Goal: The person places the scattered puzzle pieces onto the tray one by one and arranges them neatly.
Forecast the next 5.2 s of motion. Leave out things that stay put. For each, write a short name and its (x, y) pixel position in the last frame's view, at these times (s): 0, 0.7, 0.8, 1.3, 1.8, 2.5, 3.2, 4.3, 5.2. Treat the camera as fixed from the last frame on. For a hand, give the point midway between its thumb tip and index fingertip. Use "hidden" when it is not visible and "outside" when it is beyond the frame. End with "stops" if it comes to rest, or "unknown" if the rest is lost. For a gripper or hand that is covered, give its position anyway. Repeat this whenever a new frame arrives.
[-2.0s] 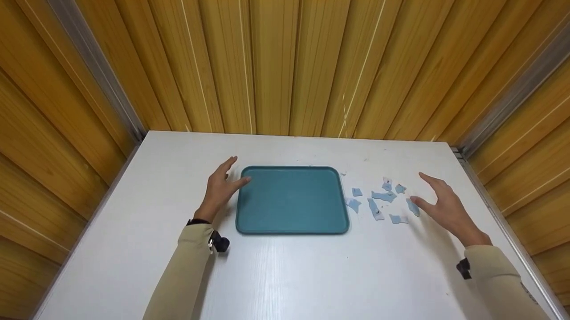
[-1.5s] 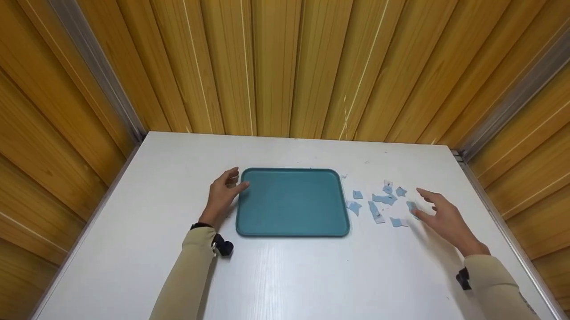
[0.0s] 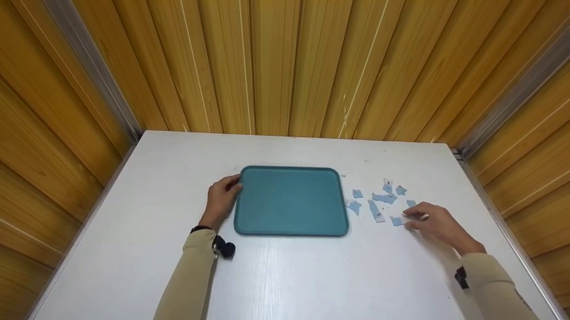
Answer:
short blue and white puzzle piece: (398, 221) (397, 220) (397, 220) (398, 218) (389, 209) (360, 203) (327, 201) (279, 206) (257, 211)
right hand: (410, 223) (407, 226) (407, 227) (408, 225) (400, 217) (371, 209) (335, 208) (287, 212) (266, 216)

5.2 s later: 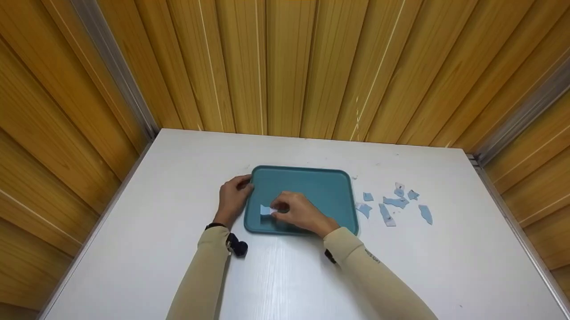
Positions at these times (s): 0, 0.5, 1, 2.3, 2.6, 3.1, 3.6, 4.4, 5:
short blue and white puzzle piece: (267, 211) (258, 214) (255, 219) stops
right hand: (275, 215) (267, 218) (263, 221) (264, 224) (267, 220) (288, 213) (317, 208) (366, 208) (389, 213)

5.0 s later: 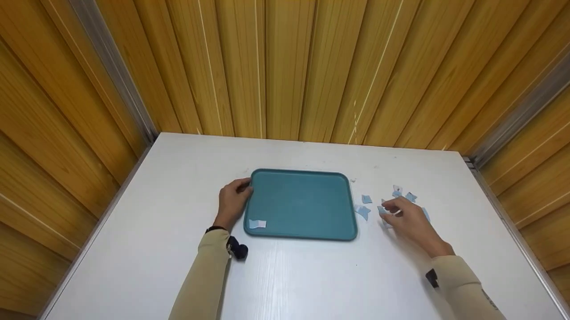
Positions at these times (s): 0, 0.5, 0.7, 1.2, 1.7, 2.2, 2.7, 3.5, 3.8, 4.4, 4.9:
long blue and white puzzle piece: (383, 214) (383, 214) (383, 216) (382, 217) (384, 217) (378, 209) (367, 205) (338, 206) (327, 208) (305, 216) (292, 223)
right hand: (388, 215) (391, 221) (392, 222) (395, 224) (395, 225) (391, 218) (377, 214) (350, 214) (339, 215) (316, 221) (303, 227)

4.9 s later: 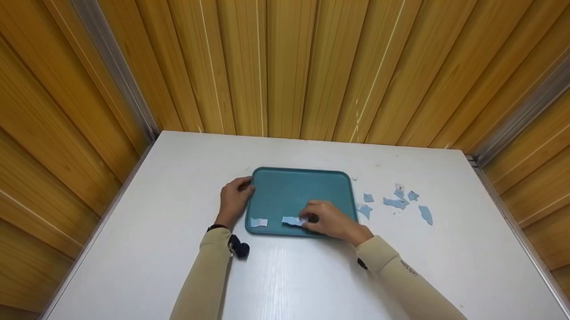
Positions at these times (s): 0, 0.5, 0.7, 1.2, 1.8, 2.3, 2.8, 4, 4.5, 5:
right hand: (305, 225) (297, 227) (296, 226) (295, 226) (295, 227) (307, 219) (330, 210) (371, 211) stops

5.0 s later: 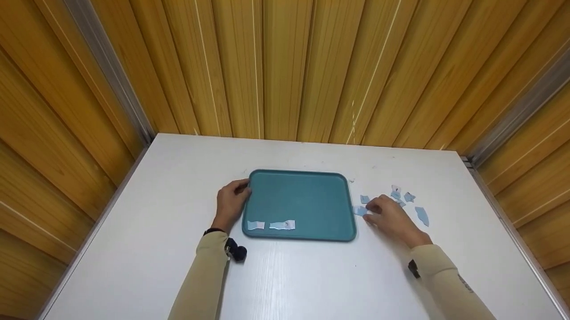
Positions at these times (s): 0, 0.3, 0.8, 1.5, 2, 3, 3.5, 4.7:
flared blue and white puzzle piece: (361, 211) (361, 211) (362, 210) (360, 207) (352, 207) (324, 213) (314, 220) (309, 225)
right hand: (370, 215) (370, 215) (371, 215) (370, 212) (361, 210) (332, 219) (322, 224) (316, 229)

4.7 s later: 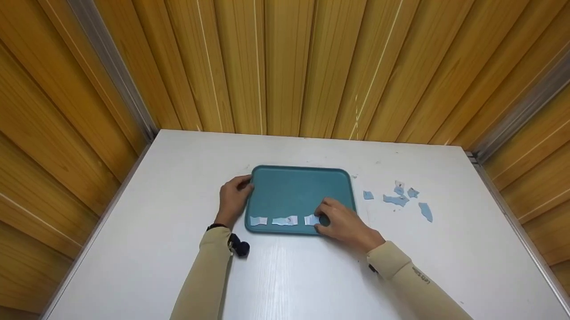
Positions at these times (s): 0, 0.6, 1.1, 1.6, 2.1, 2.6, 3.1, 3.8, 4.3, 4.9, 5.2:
right hand: (319, 225) (317, 225) (319, 223) (337, 212) (360, 201) (375, 198) (376, 198) (376, 203) (376, 204) (374, 203) (369, 201)

